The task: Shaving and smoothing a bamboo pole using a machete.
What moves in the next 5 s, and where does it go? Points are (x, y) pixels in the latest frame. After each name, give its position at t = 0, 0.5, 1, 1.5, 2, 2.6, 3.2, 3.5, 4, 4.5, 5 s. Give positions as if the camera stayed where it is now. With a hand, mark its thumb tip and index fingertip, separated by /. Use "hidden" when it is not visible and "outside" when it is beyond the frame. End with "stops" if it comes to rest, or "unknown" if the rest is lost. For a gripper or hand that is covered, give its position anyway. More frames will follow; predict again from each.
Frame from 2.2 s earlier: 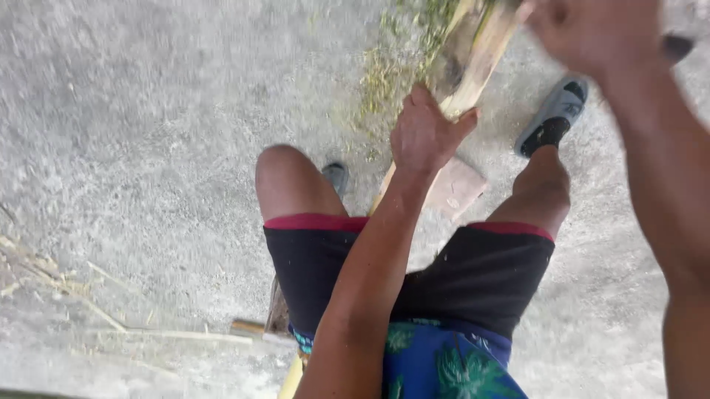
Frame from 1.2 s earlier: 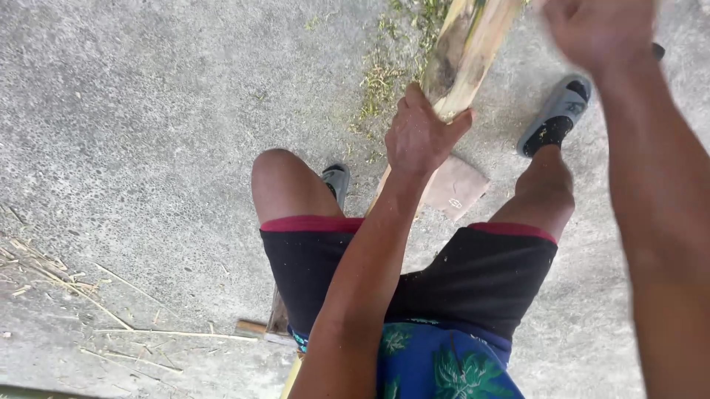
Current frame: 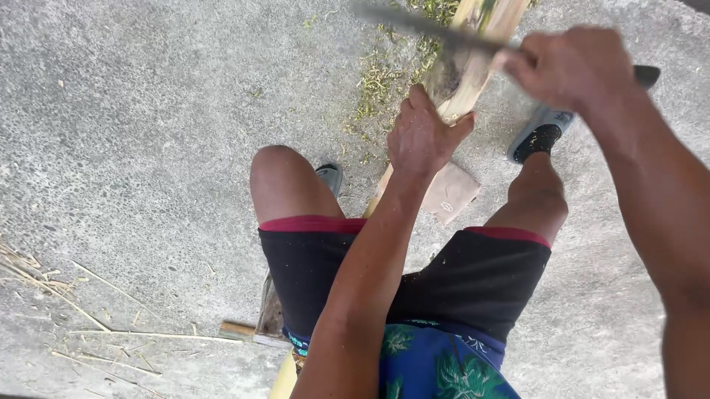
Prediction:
machete: (499, 49) (495, 26) (496, 37) (496, 48) (678, 50) (484, 58) (519, 15) outside (467, 79) (464, 68) (493, 45)
right hand: (497, 71)/(531, 77) (493, 45)/(526, 42) unknown

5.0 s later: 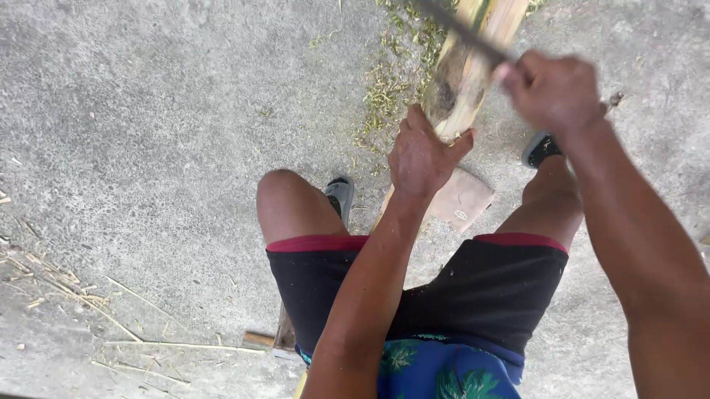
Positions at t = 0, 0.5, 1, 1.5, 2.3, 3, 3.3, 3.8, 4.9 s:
machete: (494, 55) (499, 59) (525, 10) outside (500, 48) (485, 80) (505, 70) hidden (542, 40)
thick bamboo pole: (449, 106) (452, 102) (457, 99) (454, 97) (455, 105) (453, 105) (459, 104) (460, 106) (455, 125)
left hand: (475, 134)/(423, 114) (475, 134)/(422, 110) (477, 132)/(427, 113) (478, 133)/(429, 115) (478, 137)/(428, 118) (477, 137)/(425, 115) (482, 136)/(430, 113) (481, 134)/(431, 113) (474, 164)/(432, 134)
right hand: (510, 69)/(534, 81) (500, 67)/(539, 77) (507, 31)/(551, 22) (517, 31)/(531, 14) (510, 58)/(542, 61) (496, 98)/(530, 94) (502, 68)/(537, 60) (519, 24)/(536, 27) (515, 58)/(517, 81)

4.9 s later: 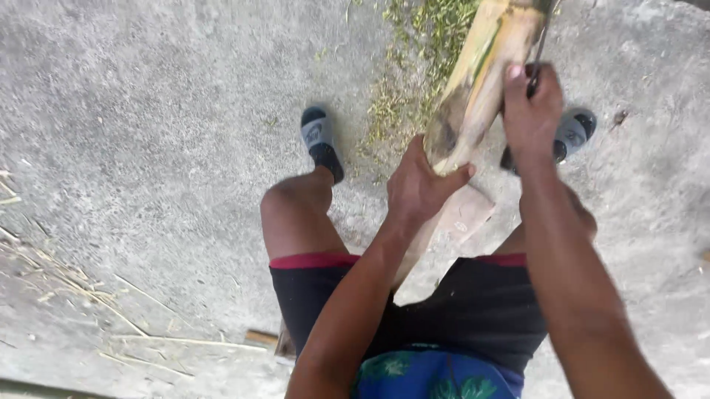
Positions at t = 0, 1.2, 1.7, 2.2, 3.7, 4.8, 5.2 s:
machete: (537, 55) (501, 89) (514, 65) (488, 80) (490, 74) (480, 102) (498, 51)
thick bamboo pole: (453, 137) (441, 177) (446, 160) (438, 158) (458, 145) stops
left hand: (471, 176)/(431, 146) (459, 205)/(408, 163) (461, 195)/(414, 153) (457, 191)/(415, 146) (449, 55)/(410, 33) (452, 90)/(413, 66) (475, 42)/(434, 1)
right hand: (511, 72)/(514, 93) (484, 114)/(483, 131) (489, 101)/(493, 119) (480, 111)/(502, 112) (490, 85)/(511, 106) (480, 116)/(501, 139) (500, 71)/(518, 97)

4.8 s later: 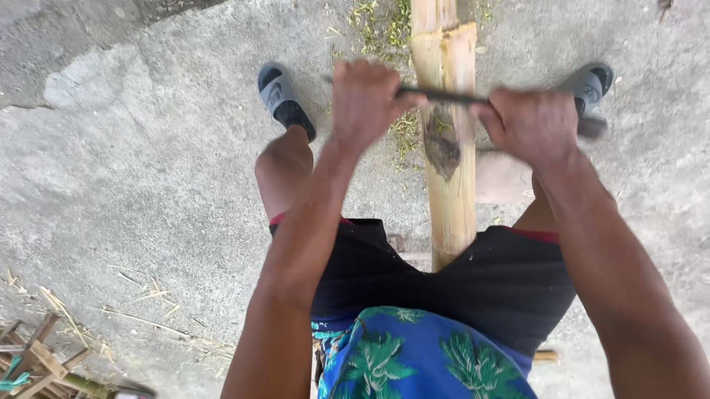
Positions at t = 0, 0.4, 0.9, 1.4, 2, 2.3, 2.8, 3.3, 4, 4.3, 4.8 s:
machete: (464, 100) (454, 52) (457, 54) (464, 53) (470, 101) (461, 67) (467, 70) (470, 69) (483, 120) (476, 68) (479, 130)
left hand: (427, 106)/(390, 100) (422, 62)/(378, 48) (415, 69)/(376, 62) (417, 74)/(389, 63) (421, 109)/(387, 104) (414, 86)/(378, 83) (419, 88)/(385, 86) (418, 90)/(383, 87) (427, 126)/(396, 128) (420, 91)/(387, 92) (439, 140)/(407, 131)
right hand: (471, 110)/(506, 119) (468, 65)/(504, 74) (470, 73)/(507, 84) (481, 73)/(522, 84) (475, 108)/(516, 116) (464, 82)/(499, 85) (471, 86)/(509, 93) (466, 79)/(500, 80) (480, 126)/(515, 131) (473, 83)/(510, 87) (483, 135)/(517, 144)

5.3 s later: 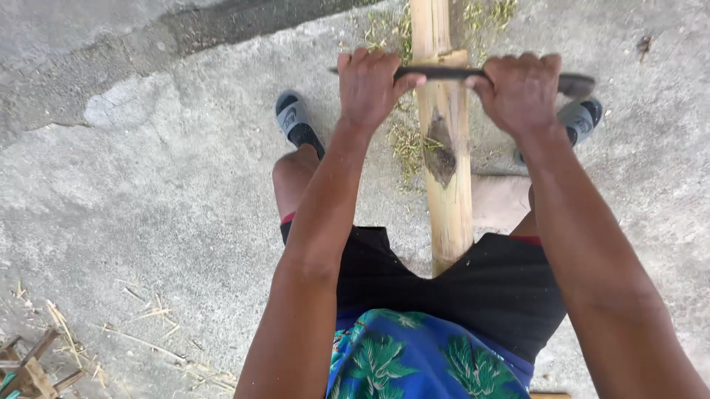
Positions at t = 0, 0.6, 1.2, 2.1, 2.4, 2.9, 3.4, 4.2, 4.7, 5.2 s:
machete: (460, 73) (465, 150) (462, 148) (464, 171) (461, 143) (460, 140) (526, 88) (449, 30) (448, 19) (407, 82)
thick bamboo pole: (446, 157) (446, 157) (446, 157) (446, 157) (446, 157) (446, 157) (440, 143) (442, 178) (443, 188) (423, 182)
left hand: (429, 80)/(392, 74) (437, 158)/(406, 152) (434, 153)/(406, 140) (435, 162)/(405, 159) (427, 144)/(398, 144) (423, 136)/(395, 129) (472, 106)/(413, 94) (395, 95)/(399, 103) (395, 109)/(408, 116) (384, 149)/(398, 148)
right hand: (469, 77)/(497, 90) (472, 156)/(496, 160) (468, 155)/(492, 158) (473, 172)/(497, 174) (470, 152)/(496, 156) (466, 144)/(491, 150) (520, 119)/(527, 131) (463, 41)/(475, 66) (456, 45)/(476, 62) (428, 80)/(458, 87)

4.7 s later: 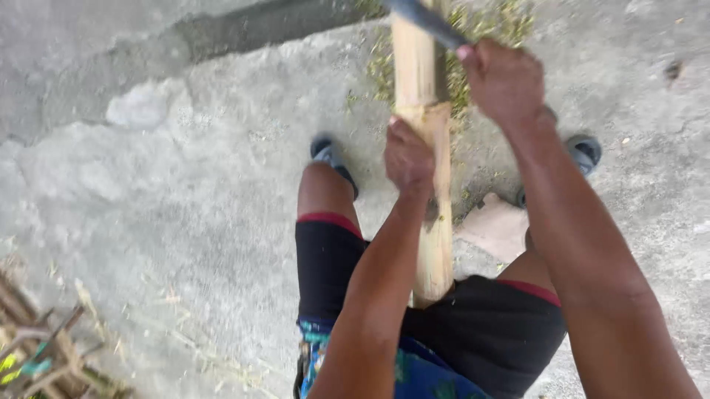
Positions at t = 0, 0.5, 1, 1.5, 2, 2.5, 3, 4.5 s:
machete: (449, 37) (407, 95) (408, 137) (422, 101) (454, 40) (410, 119) (425, 34) (420, 45)
thick bamboo pole: (437, 199) (421, 193) (419, 180) (421, 172) (420, 191) (412, 181) (414, 174) (417, 172)
left hand: (393, 120)/(408, 127) (381, 159)/(396, 157) (374, 167)/(390, 168) (443, 200)/(389, 180) (428, 204)/(385, 186) (428, 197)/(386, 182) (431, 195)/(386, 179) (432, 192)/(386, 178)
right hand: (455, 62)/(475, 78) (426, 95)/(456, 103) (421, 136)/(450, 136) (438, 107)/(470, 114) (454, 74)/(486, 86) (430, 103)/(455, 113) (437, 80)/(459, 92) (432, 68)/(459, 82)

